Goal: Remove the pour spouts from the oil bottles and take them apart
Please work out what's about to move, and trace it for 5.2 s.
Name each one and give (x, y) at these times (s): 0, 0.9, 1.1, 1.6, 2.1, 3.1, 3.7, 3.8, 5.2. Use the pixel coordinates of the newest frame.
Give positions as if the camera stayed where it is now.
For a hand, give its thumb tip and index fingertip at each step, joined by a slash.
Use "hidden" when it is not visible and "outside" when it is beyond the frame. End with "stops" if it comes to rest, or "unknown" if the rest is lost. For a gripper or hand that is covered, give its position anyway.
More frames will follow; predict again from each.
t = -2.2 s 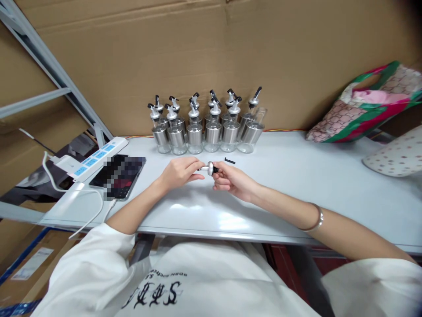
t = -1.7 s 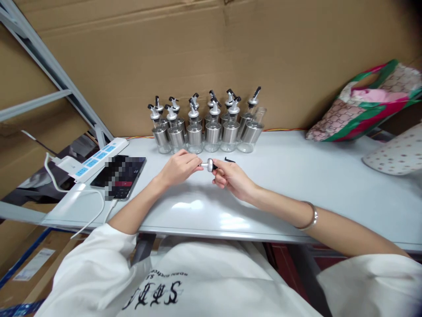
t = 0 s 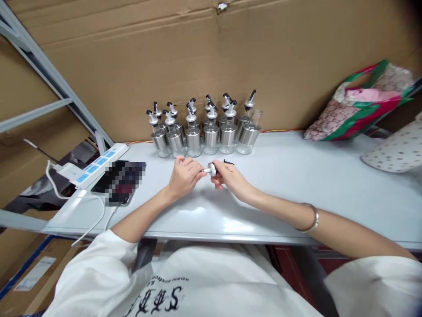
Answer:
silver pour spout body: (210, 169) (204, 164) (203, 163) (189, 151) (197, 181) (196, 185) (197, 182) (197, 182) (192, 181)
black spout stopper: (216, 169) (210, 165) (209, 164) (215, 155) (205, 163) (200, 165) stops
glass oil bottle with steel sleeve: (228, 137) (228, 137) (228, 137) (228, 137) (228, 137) (228, 137) (228, 137) (228, 137) (219, 202)
silver pour spout body: (231, 111) (231, 111) (231, 111) (231, 111) (231, 111) (231, 111) (231, 111) (231, 111) (213, 166)
black spout lever: (234, 103) (234, 103) (234, 103) (234, 103) (234, 103) (234, 103) hidden hidden (212, 152)
left hand: (207, 174)/(203, 175) (197, 158)/(194, 168) (197, 156)/(192, 169) (181, 147)/(183, 158) (193, 184)/(192, 179) (193, 190)/(193, 183) stops
right hand: (210, 160)/(214, 176) (208, 169)/(207, 166) (208, 170)/(207, 163) (222, 159)/(212, 156) (213, 161)/(204, 162) (214, 150)/(204, 150) (233, 126)/(254, 96) (227, 129)/(239, 107) (214, 170)/(206, 172)

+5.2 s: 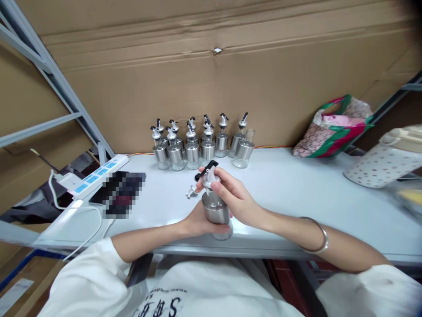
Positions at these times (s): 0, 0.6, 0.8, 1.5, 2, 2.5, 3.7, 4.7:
glass oil bottle with steel sleeve: (217, 211) (219, 218) (219, 218) (221, 222) (220, 218) (240, 166) (224, 153) (224, 153)
silver pour spout body: (211, 179) (215, 183) (215, 182) (220, 184) (234, 174) (284, 118) (266, 131) (216, 197)
black spout stopper: hidden hidden hidden hidden (229, 182) (270, 131) (258, 134) hidden
black spout lever: (210, 166) (215, 173) (214, 171) (219, 171) (238, 163) (294, 100) (271, 124) (218, 188)
right hand: (212, 182)/(204, 183) (211, 188)/(205, 180) (212, 185)/(205, 170) (223, 187)/(211, 173) (236, 189)/(231, 174) (270, 129)/(271, 117) (267, 129)/(258, 123) (220, 195)/(220, 197)

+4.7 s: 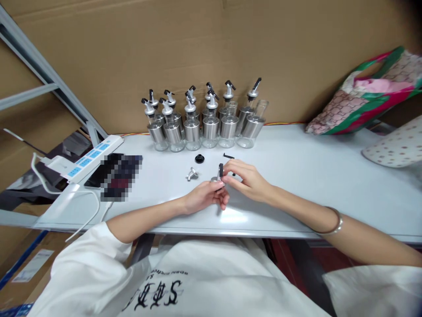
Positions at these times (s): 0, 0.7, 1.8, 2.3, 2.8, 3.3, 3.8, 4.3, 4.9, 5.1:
silver pour spout body: (218, 180) (219, 179) (223, 187) (222, 191) (217, 191) (218, 196) (218, 194) (214, 181) stops
black spout lever: (221, 170) (226, 174) (223, 179) (223, 180) (221, 183) (224, 187) (223, 185) (230, 160) (230, 161) (227, 163)
left hand: (224, 182)/(216, 195) (221, 180)/(226, 194) (227, 184)/(224, 194) (228, 192)/(221, 199) (230, 208)/(223, 200) (237, 213)/(222, 208) (235, 213)/(224, 210) (223, 186)/(220, 196) (227, 190)/(222, 190) (227, 189)/(222, 188)
right hand: (223, 178)/(222, 179) (223, 184)/(221, 169) (221, 183)/(223, 173) (222, 191)/(218, 176) (219, 196)/(218, 180) (219, 190)/(226, 187) (223, 184)/(227, 188) (234, 157)/(233, 162) (238, 159)/(235, 162) (234, 162)/(233, 166)

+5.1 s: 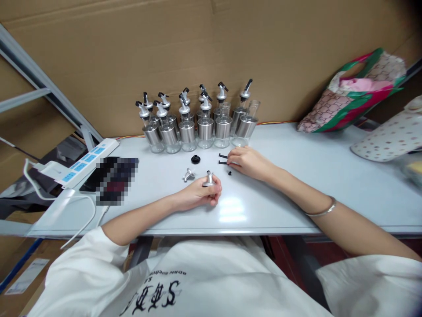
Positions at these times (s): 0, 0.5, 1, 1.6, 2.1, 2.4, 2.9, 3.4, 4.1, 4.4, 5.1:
silver pour spout body: (210, 180) (209, 180) (211, 179) (214, 183) (216, 180) stops
black spout lever: (223, 163) (221, 162) (226, 154) stops
left hand: (223, 188)/(218, 188) (223, 188)/(217, 188) (223, 191)/(212, 182) (213, 193)/(218, 182) (224, 189)/(221, 183) (224, 185)/(221, 182) (215, 172)/(221, 185) stops
right hand: (229, 162)/(229, 166) (230, 164)/(223, 166) (229, 160)/(223, 160) (220, 176)/(217, 177) (221, 176)/(227, 181) (222, 171)/(228, 179) (224, 169)/(228, 176) (224, 178)/(228, 178) (233, 158)/(228, 158) (233, 171)/(233, 171) (233, 174)/(229, 175)

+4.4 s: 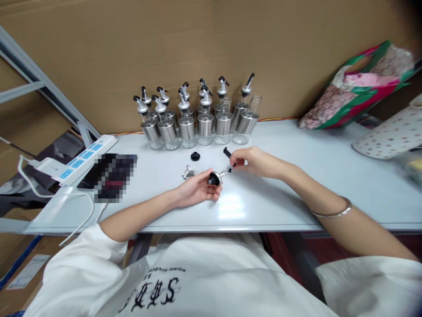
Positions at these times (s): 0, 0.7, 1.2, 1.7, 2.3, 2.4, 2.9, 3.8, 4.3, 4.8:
black spout stopper: (214, 179) (214, 180) (214, 180) (215, 181) (215, 182) (215, 177) (215, 174) (222, 171) (225, 174) (221, 174)
left hand: (213, 169)/(219, 183) (214, 169)/(219, 184) (214, 169)/(218, 184) (216, 171)/(219, 182) (218, 176)/(218, 176) (219, 179)/(218, 177) (220, 181)/(214, 168) (218, 181)/(212, 170) (213, 183)/(215, 179) (212, 179)/(209, 176)
right hand: (233, 168)/(233, 169) (233, 171)/(229, 172) (238, 164)/(234, 167) (239, 164)/(234, 164) (227, 182)/(217, 175) (224, 184)/(216, 175) (231, 175)/(219, 176) (224, 177)/(222, 172) (225, 178)/(222, 177) (220, 180)/(218, 175)

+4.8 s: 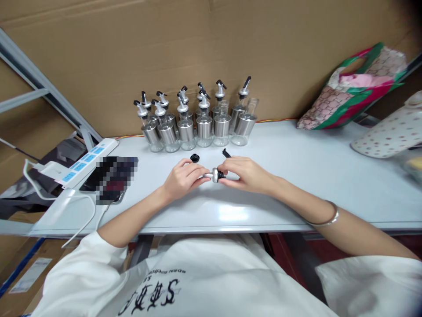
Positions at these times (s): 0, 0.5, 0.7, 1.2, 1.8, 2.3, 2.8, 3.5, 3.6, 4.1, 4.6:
silver pour spout body: (214, 175) (213, 182) (210, 180) (214, 178) (218, 184) (211, 199) (213, 212) (217, 225) (215, 226) (206, 224) (198, 214)
black spout stopper: (220, 175) (220, 182) (218, 180) (219, 177) (222, 181) (217, 200) (221, 211) (225, 225) (224, 227) (216, 222) (213, 214)
left hand: (211, 180)/(208, 178) (215, 186)/(208, 187) (212, 185)/(204, 185) (213, 186)/(203, 186) (219, 188)/(203, 190) (210, 206)/(193, 201) (208, 211)/(199, 207) (213, 231)/(195, 226) (211, 233)/(193, 228) (202, 231)/(186, 229) (189, 211)/(182, 224)
right hand: (219, 181)/(217, 176) (218, 185)/(226, 186) (216, 187)/(223, 185) (219, 174)/(216, 178) (219, 173)/(228, 186) (215, 198)/(222, 205) (214, 209)/(222, 229) (217, 211)/(236, 236) (217, 215)/(235, 240) (215, 228)/(230, 232) (223, 215)/(208, 213)

